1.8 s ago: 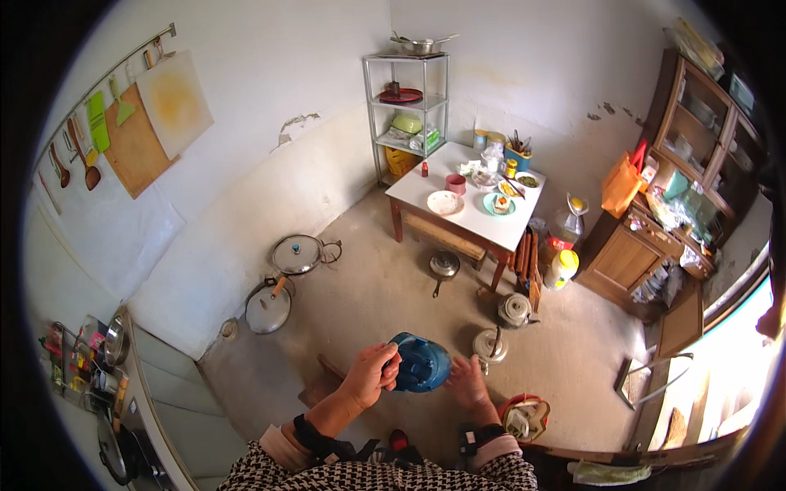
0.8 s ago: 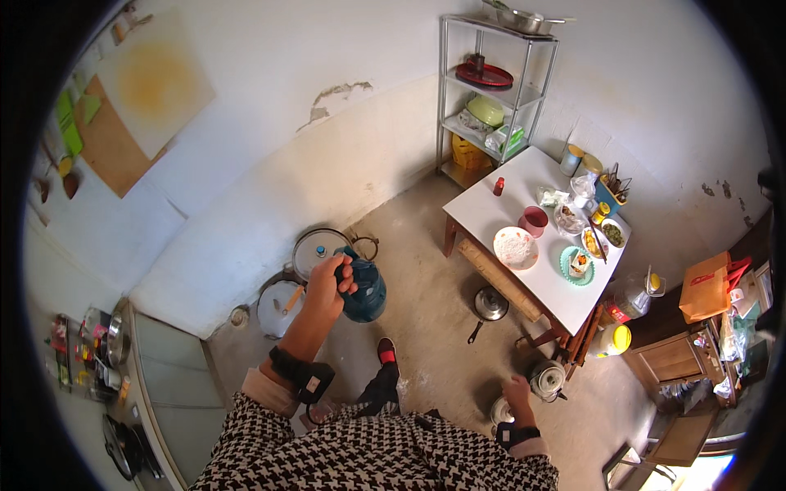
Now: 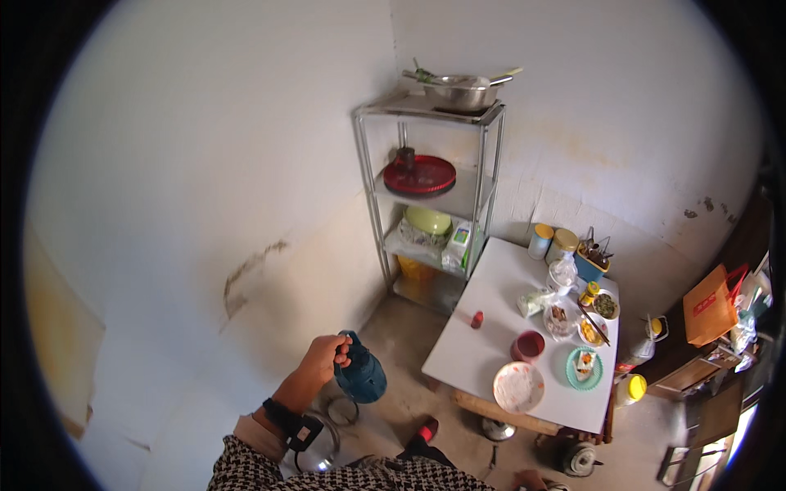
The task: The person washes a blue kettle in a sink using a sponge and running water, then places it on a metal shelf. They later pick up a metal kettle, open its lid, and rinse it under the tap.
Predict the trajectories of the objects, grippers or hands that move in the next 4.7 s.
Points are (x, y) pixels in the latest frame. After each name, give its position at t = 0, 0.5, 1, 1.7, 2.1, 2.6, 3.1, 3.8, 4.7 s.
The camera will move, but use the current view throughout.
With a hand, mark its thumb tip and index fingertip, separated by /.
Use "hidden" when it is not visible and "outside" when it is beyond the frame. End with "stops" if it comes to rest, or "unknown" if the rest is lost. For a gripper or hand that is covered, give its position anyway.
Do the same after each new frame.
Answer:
blue kettle: (361, 372) (408, 176) (425, 142) (427, 157) (431, 165) (435, 162) (434, 154) stops
left hand: (345, 335)/(348, 342) (381, 162)/(386, 163) (409, 132)/(412, 133) (418, 149)/(419, 147) (407, 148)/(407, 146) (404, 148)/(403, 147) (411, 146)/(409, 145) (410, 284)/(410, 286) (449, 310)/(448, 312)
right hand: (514, 477)/(513, 472) (518, 433)/(517, 435) (492, 428)/(489, 431) (452, 449)/(454, 452) (445, 432)/(449, 437) (419, 431)/(424, 438) (421, 443)/(424, 448) (404, 486)/(407, 489) outside

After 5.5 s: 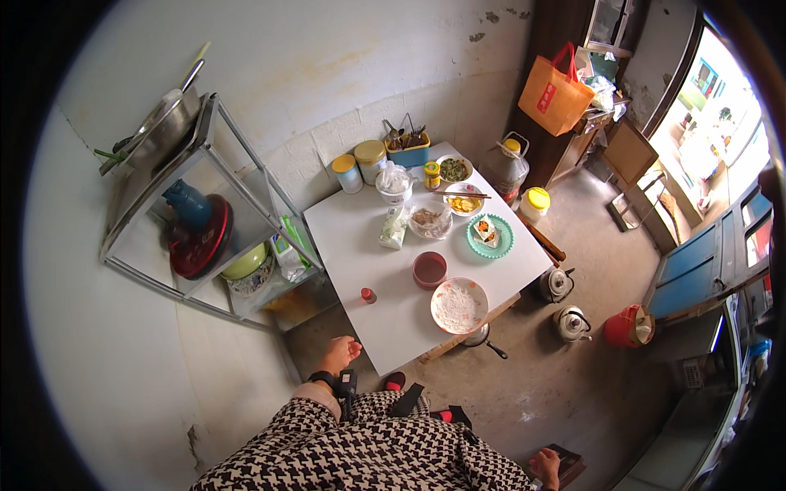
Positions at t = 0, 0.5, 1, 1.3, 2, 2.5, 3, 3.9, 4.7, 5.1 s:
mint green plastic basket: (490, 237) (490, 237) (490, 237) (490, 237) (490, 237) (490, 237) (490, 237) (538, 312) (570, 395) (574, 401)
white and orange packets: (485, 232) (485, 232) (485, 232) (485, 232) (485, 232) (485, 232) (485, 232) (540, 306) (570, 390) (581, 398)
left hand: (350, 337)/(353, 338) (363, 345)/(365, 348) (371, 349)/(373, 351) (373, 344)/(373, 345) (404, 288)/(399, 291) (405, 282)/(400, 287) (467, 257)/(462, 264) (503, 318)/(500, 323) (529, 390)/(527, 393) (533, 397)/(528, 399)
right hand: (538, 453)/(539, 449) (540, 469)/(540, 466) (541, 471)/(543, 468) (540, 473)/(542, 469) (524, 485)/(527, 482) outside outside (547, 411)/(554, 406) (561, 399)/(579, 389) (556, 421)/(566, 409)

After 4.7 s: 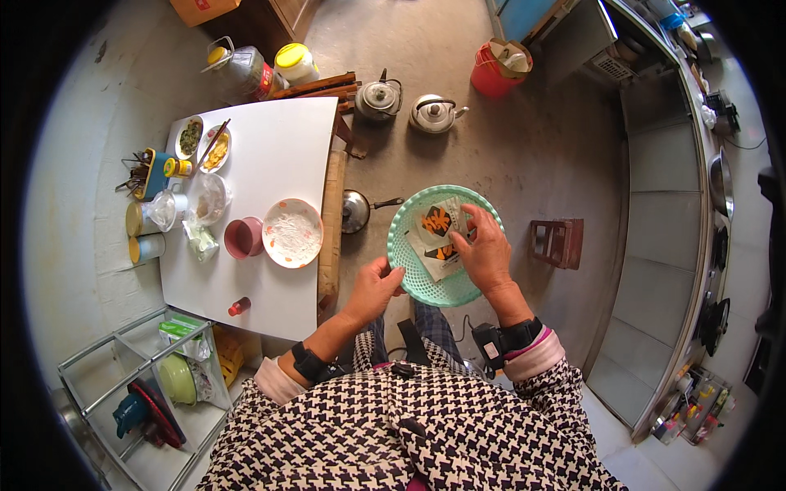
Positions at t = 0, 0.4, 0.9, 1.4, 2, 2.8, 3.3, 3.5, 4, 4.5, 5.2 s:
mint green plastic basket: (445, 245) (463, 241) (474, 243) (462, 249) (454, 251) (448, 245) (408, 266) (386, 276) (349, 281) (373, 259) (583, 234)
white and orange packets: (440, 237) (460, 245) (472, 241) (458, 252) (479, 264) (519, 239) (445, 209) (374, 199) (301, 184) stops
left hand: (403, 267)/(407, 268) (418, 266)/(418, 269) (425, 270)/(424, 271) (415, 270)/(414, 274) (409, 269)/(409, 273) (404, 267)/(404, 270) (382, 286)/(378, 285) (370, 299)/(365, 302) (348, 311)/(345, 314) (356, 289)/(355, 292) (531, 227)/(523, 235)
right hand: (455, 237)/(465, 209) (469, 271)/(469, 249) (474, 260)/(484, 247) (468, 259)/(476, 244) (490, 267)/(489, 254) (527, 248)/(527, 239) (466, 218)/(467, 210) (399, 203)/(403, 195) (325, 186)/(331, 179) (409, 207)/(411, 205) (566, 262)/(561, 257)

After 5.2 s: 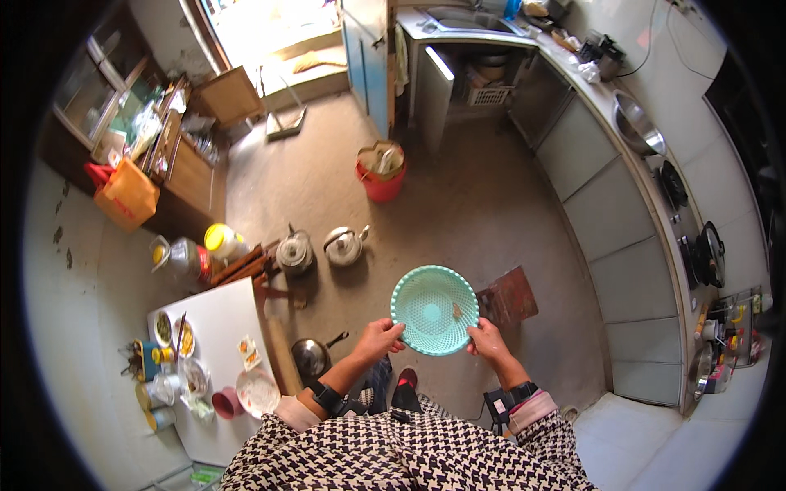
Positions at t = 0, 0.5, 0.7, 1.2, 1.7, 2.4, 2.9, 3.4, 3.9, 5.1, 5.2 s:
mint green plastic basket: (435, 311) (514, 246) (518, 230) (540, 184) (558, 100) (568, 59) (565, 52) stops
left hand: (402, 324)/(404, 333) (370, 234)/(374, 243) (361, 200)/(367, 210) (385, 131)/(390, 137) (429, 88)/(433, 94) (433, 55)/(436, 59) (433, 66)/(436, 68) (453, 89)/(456, 94) (442, 136)/(445, 138) (342, 234)/(342, 240) (339, 240)/(339, 245)
right hand: (467, 329)/(464, 327) (540, 284)/(537, 285) (544, 270)/(541, 271) (555, 222)/(552, 223) (574, 135)/(571, 138) (582, 86)/(579, 87) (574, 71)/(569, 75) (534, 82)/(533, 85) (508, 84)/(508, 87) (412, 147)/(410, 151) (414, 156)/(413, 160)

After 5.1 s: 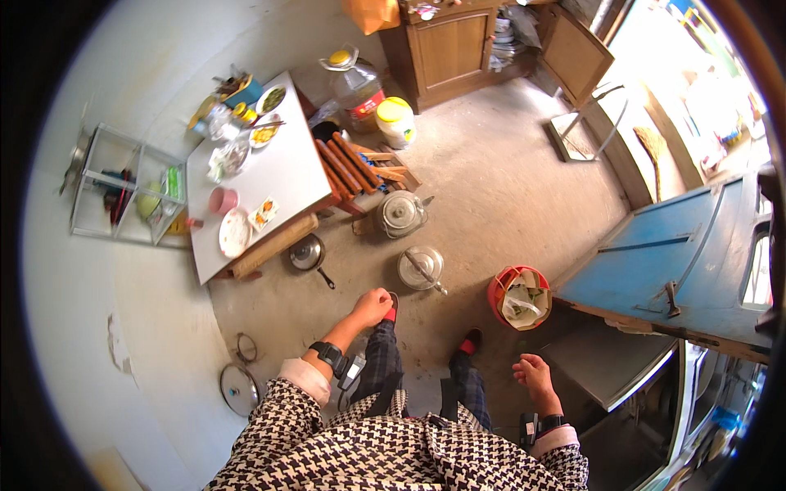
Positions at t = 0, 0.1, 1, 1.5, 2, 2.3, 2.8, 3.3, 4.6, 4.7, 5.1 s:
silver metal kettle with dark handle: (420, 268) (420, 268) (420, 268) (422, 271) (468, 360) (519, 424) (590, 479) outside (716, 424) (716, 423) (724, 408)
left hand: (391, 302)/(387, 300) (390, 294)/(387, 293) (405, 276)/(415, 266) (410, 288)/(408, 283) (447, 373)/(439, 364) (501, 440)/(498, 430) outside/(591, 487) outside unknown
right hand: (522, 362)/(521, 357) (511, 365)/(510, 361) (424, 368)/(423, 366) (427, 378)/(426, 376) (465, 411)/(473, 407) (525, 449)/(545, 446) outside outside (719, 417)/(723, 414) (721, 415)/(725, 411) (725, 402)/(731, 397)

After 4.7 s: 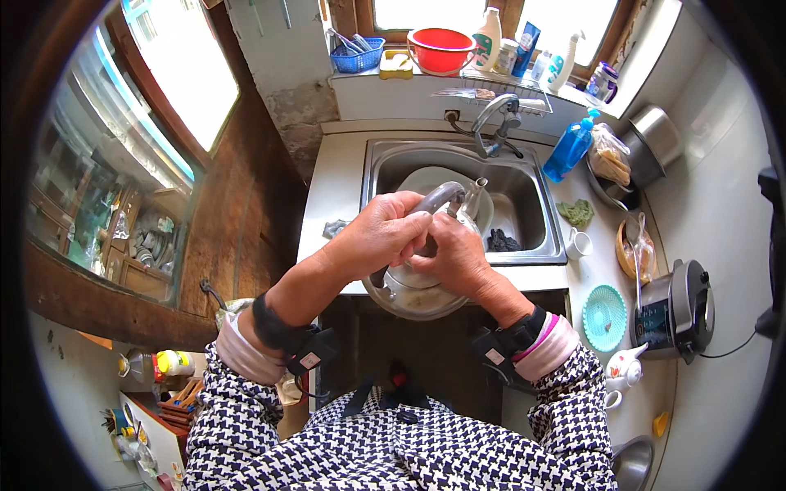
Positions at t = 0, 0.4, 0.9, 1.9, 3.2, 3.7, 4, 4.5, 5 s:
silver metal kettle with dark handle: (418, 270) (420, 234) (449, 198) (458, 197) (425, 196) (417, 180) (391, 151) (346, 162) (333, 167)
left hand: (431, 216)/(434, 227) (436, 178)/(441, 185) (457, 170)/(458, 166) (454, 173)/(453, 173) (413, 158)/(416, 164) (396, 136)/(401, 142) (370, 108)/(375, 115) (323, 126)/(326, 132) (313, 131)/(319, 135)
right hand: (411, 256)/(424, 234) (415, 229)/(425, 205) (437, 211)/(447, 187) (486, 212)/(488, 197) (487, 206)/(491, 198) (487, 228)/(487, 222) (458, 209)/(457, 202) (396, 178)/(397, 171) (342, 161)/(346, 151)

